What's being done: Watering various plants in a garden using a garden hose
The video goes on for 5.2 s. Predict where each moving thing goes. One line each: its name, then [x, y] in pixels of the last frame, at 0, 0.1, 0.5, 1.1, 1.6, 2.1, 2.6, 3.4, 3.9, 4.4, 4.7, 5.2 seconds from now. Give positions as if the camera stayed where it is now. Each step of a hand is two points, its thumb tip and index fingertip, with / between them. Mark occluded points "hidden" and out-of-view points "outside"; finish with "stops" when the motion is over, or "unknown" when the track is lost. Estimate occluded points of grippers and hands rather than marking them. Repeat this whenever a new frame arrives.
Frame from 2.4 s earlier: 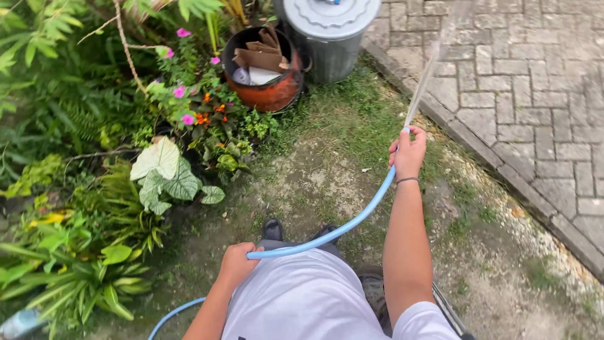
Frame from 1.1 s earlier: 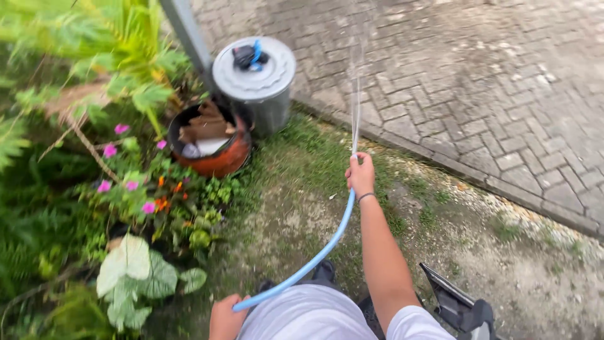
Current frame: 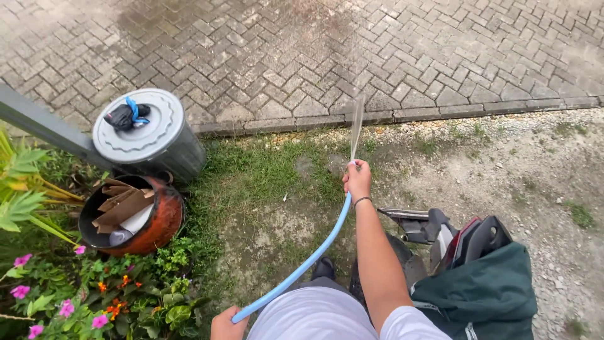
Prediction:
light blue garden hose: [314, 258] [320, 256] [324, 255] [317, 268] [311, 273] [308, 274] [301, 272] [287, 275] [288, 275] [291, 273] [295, 271] [310, 266]
left hand: [248, 314]/[239, 323] [253, 306]/[242, 319] [257, 305]/[248, 320] [250, 321]/outside [245, 330]/outside [243, 330]/outside [239, 331]/outside [235, 339]/outside outside [237, 339]/outside [239, 335]/outside [245, 322]/outside
right hand: [351, 163]/[351, 161] [356, 157]/[356, 158] [350, 149]/[350, 148] [335, 157]/[335, 157] [331, 163]/[332, 162] [325, 163]/[325, 162] [307, 160]/[308, 159] [261, 164]/[260, 161] [255, 166]/[253, 165] [259, 165]/[258, 164] [268, 162]/[268, 160] [328, 158]/[328, 154]

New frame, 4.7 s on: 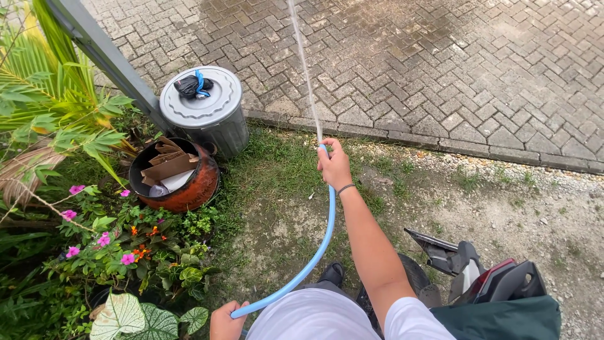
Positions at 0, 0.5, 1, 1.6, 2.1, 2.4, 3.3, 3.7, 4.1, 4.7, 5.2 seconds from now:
light blue garden hose: [317, 257] [332, 256] [346, 264] [337, 274] [336, 270] [345, 263] [357, 260] [358, 260] [360, 264] [364, 266] [368, 265]
left hand: [248, 303]/[235, 321] [258, 293]/[246, 307] [266, 287]/[252, 299] [258, 294]/[243, 307] [257, 296]/[242, 310] [263, 291]/[248, 304] [272, 290]/[260, 297] [273, 292]/[261, 298] [276, 289]/[263, 297] [275, 291]/[266, 295] [277, 289]/[268, 293]
right hand: [319, 148]/[319, 146] [375, 158]/[376, 155] [406, 178]/[406, 177] [353, 179]/[351, 177] [355, 173]/[354, 173] [388, 169]/[388, 168] [418, 170]/[419, 168] [421, 172]/[423, 170] [430, 181]/[430, 179] [438, 187]/[439, 186] [444, 188]/[444, 186]

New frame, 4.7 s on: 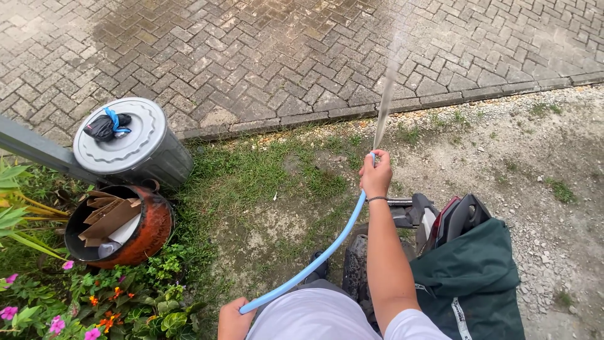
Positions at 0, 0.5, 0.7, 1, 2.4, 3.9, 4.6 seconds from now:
light blue garden hose: [328, 253] [331, 251] [332, 249] [334, 248] [339, 249] [366, 221] [362, 228]
left hand: [255, 308]/[246, 316] [256, 306]/[248, 313] [257, 304]/[249, 312] [259, 303]/[250, 311] [261, 299]/[254, 306] [290, 254]/[283, 258] [287, 256]/[278, 259]
right hand: [370, 157]/[370, 155] [375, 157]/[375, 154] [377, 157]/[378, 154] [381, 157]/[381, 155] [392, 162]/[393, 161] [434, 164]/[435, 164] [445, 174]/[448, 173]

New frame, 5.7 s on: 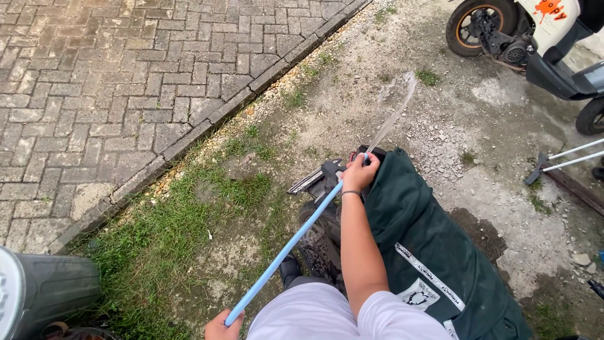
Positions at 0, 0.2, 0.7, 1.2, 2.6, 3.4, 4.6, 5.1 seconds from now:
light blue garden hose: [296, 238] [298, 237] [298, 238] [291, 242] [259, 296] [262, 318] outside outside
left hand: [244, 312]/[236, 328] [246, 311]/[238, 326] [245, 311]/[235, 328] [240, 319]/[231, 338] outside outside outside outside
right hand: [363, 156]/[365, 155] [369, 156]/[371, 157] [368, 156]/[371, 155] [354, 154]/[355, 154] [253, 199]/[253, 199] [243, 222]/[243, 221] [199, 312]/[200, 309] [176, 334]/[178, 330]

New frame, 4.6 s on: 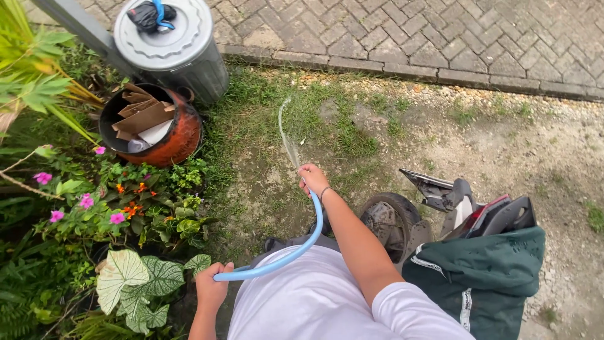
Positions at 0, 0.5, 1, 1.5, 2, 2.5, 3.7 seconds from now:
light blue garden hose: [297, 253] [288, 262] [276, 265] [282, 264] [288, 255] [292, 253] [326, 261]
left hand: [231, 265]/[219, 282] [221, 280]/[210, 299] [213, 289]/[203, 310] [216, 283]/[206, 303] [223, 276]/[212, 295] [225, 274]/[213, 293] [264, 264]/[247, 277]
right hand: [299, 171]/[298, 171] [279, 167]/[280, 167] [251, 183]/[250, 185] [264, 185]/[262, 184] [286, 168]/[284, 167] [295, 172]/[292, 170] [357, 190]/[358, 192]

